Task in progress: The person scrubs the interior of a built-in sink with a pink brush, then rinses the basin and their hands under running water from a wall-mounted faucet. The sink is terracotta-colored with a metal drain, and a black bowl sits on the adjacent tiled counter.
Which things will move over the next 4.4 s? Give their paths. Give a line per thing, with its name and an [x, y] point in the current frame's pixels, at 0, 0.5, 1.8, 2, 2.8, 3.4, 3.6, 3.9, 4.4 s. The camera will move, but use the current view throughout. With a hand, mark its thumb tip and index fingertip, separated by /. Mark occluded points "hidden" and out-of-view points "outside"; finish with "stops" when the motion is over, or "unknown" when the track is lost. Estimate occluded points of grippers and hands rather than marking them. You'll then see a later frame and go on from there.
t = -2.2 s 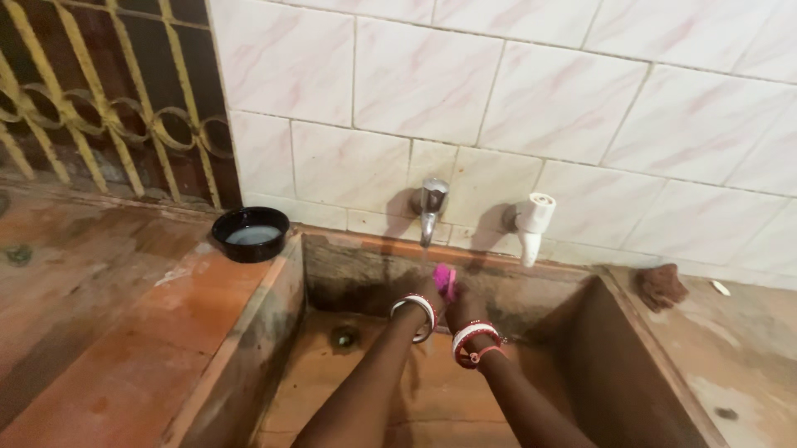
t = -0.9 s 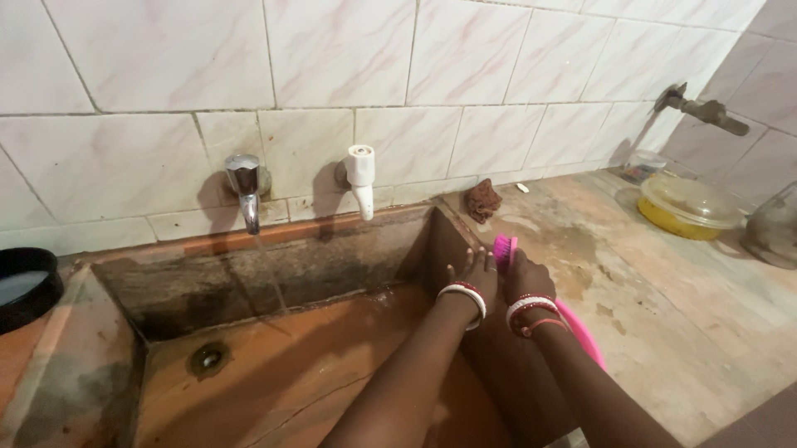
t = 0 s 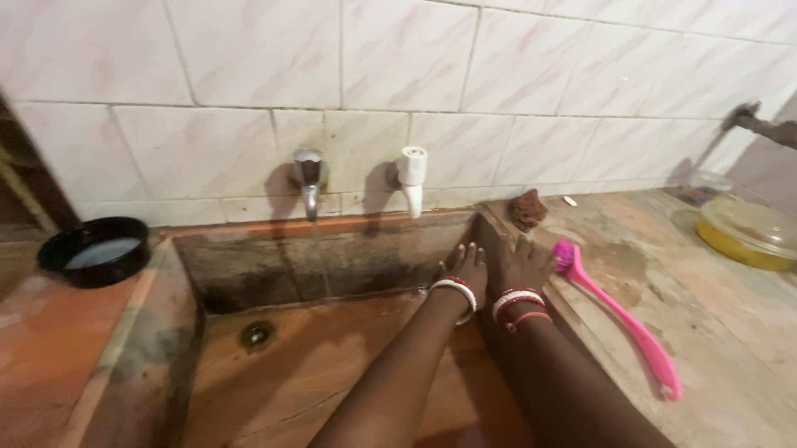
left hand: [476, 287]/[478, 249] [371, 282]/[359, 242] [318, 259]/[311, 259] [321, 257]/[316, 260] [319, 233]/[325, 244] [282, 200]/[314, 204] [279, 204]/[317, 217] [277, 205]/[315, 218] [276, 210]/[307, 227]
right hand: [492, 261]/[503, 235] [367, 257]/[365, 241] [334, 279]/[337, 276] [333, 279]/[340, 275] [332, 229]/[320, 233] [300, 177]/[318, 150] [302, 169]/[308, 141] [299, 164]/[298, 144] [292, 165]/[304, 147]

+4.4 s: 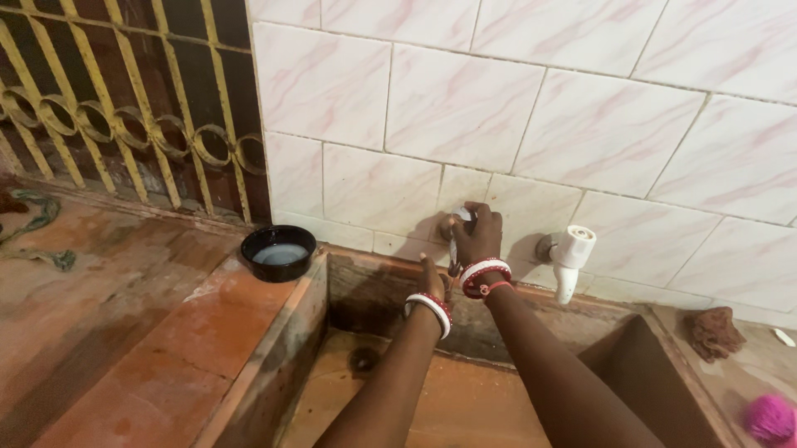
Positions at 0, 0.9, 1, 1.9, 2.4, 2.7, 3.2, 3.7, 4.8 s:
left hand: [421, 255]/[445, 279] [426, 267]/[446, 280] [425, 269]/[446, 281] [423, 268]/[443, 276] [458, 283]/[457, 290] [482, 311]/[477, 301] [456, 301]/[459, 281] [424, 304]/[430, 274] [474, 248]/[474, 204]
right hand: [453, 221]/[469, 206] [463, 274]/[460, 268] [458, 278]/[453, 277] [459, 279]/[449, 277] [488, 277]/[482, 270] [497, 272]/[491, 268] [474, 279]/[465, 274] [455, 285]/[445, 278] [499, 248]/[490, 240]

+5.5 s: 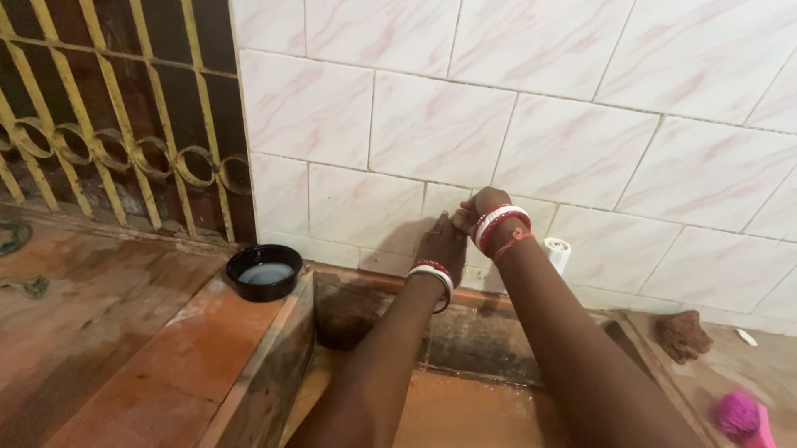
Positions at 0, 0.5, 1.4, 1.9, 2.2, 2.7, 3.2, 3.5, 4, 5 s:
left hand: [458, 249]/[458, 225] [457, 227]/[439, 217] [448, 270]/[429, 246] [446, 259]/[433, 215] [443, 263]/[450, 219] [453, 252]/[447, 218] [441, 263]/[436, 254] [424, 275]/[425, 284] [430, 326]/[432, 294] [418, 313]/[425, 287]
right hand: [476, 201]/[467, 205] [460, 205]/[461, 214] [451, 309]/[456, 307] [467, 265]/[462, 270] [472, 213]/[462, 210] [461, 211]/[458, 219] [456, 274]/[448, 273] [443, 293]/[435, 290] [454, 304]/[448, 302] [441, 306]/[440, 303]

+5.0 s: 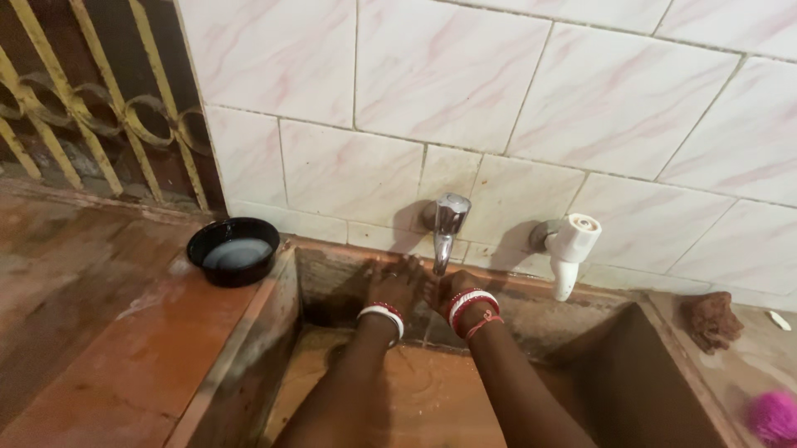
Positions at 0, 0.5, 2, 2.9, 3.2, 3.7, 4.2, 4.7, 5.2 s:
left hand: [412, 294]/[420, 264] [382, 306]/[389, 258] [359, 300]/[372, 258] [355, 294]/[355, 261] [361, 297]/[365, 260] [349, 288]/[353, 253] [378, 307]/[375, 262] [355, 295]/[362, 257] [334, 291]/[336, 256]
right hand: [439, 283]/[437, 280] [429, 284]/[422, 282] [430, 285]/[425, 282] [379, 235]/[367, 233] [357, 235]/[352, 241] [385, 288]/[388, 258] [435, 292]/[434, 289] [431, 293]/[429, 290] [358, 247]/[349, 245]

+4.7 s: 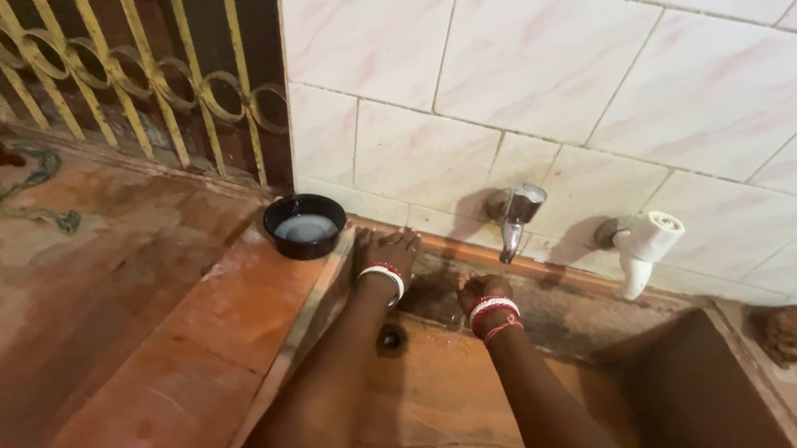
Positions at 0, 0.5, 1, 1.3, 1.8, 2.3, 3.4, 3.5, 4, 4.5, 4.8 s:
left hand: [409, 272]/[417, 236] [386, 267]/[389, 233] [381, 264]/[377, 230] [373, 253]/[373, 222] [363, 252]/[359, 225] [388, 284]/[387, 254] [490, 283]/[490, 258] [492, 281]/[485, 259] [477, 286]/[492, 256] [455, 284]/[461, 246] [445, 287]/[455, 251]
right hand: [478, 276]/[476, 273] [411, 225]/[401, 224] [372, 226]/[369, 220] [382, 245]/[382, 226] [412, 264]/[420, 233] [452, 276]/[453, 271] [503, 254]/[501, 253] [505, 260]/[503, 257] [545, 294]/[540, 260] [525, 272]/[537, 258] [489, 279]/[499, 256]

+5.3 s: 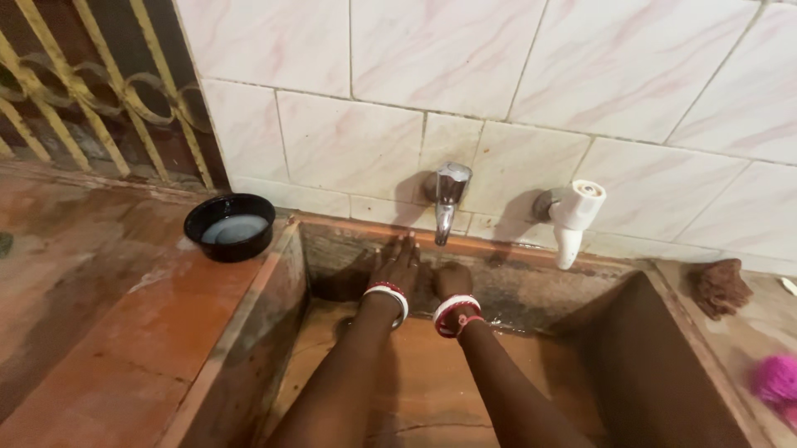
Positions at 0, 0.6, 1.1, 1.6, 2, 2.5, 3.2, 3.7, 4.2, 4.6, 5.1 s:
left hand: [407, 276]/[415, 247] [456, 273]/[464, 250] [485, 284]/[499, 256] [468, 288]/[488, 250] [450, 300]/[467, 261] [412, 303]/[420, 269] [439, 293]/[442, 263] [523, 291]/[537, 264] [530, 289]/[550, 257] [527, 286]/[544, 256] [526, 293]/[544, 257]
right hand: [436, 265]/[435, 272] [480, 261]/[475, 255] [509, 263]/[508, 253] [560, 281]/[568, 254] [508, 274]/[513, 251] [438, 280]/[436, 279] [465, 277]/[459, 271] [563, 266]/[549, 260] [567, 263]/[571, 257] [582, 291]/[582, 257] [608, 291]/[619, 261]

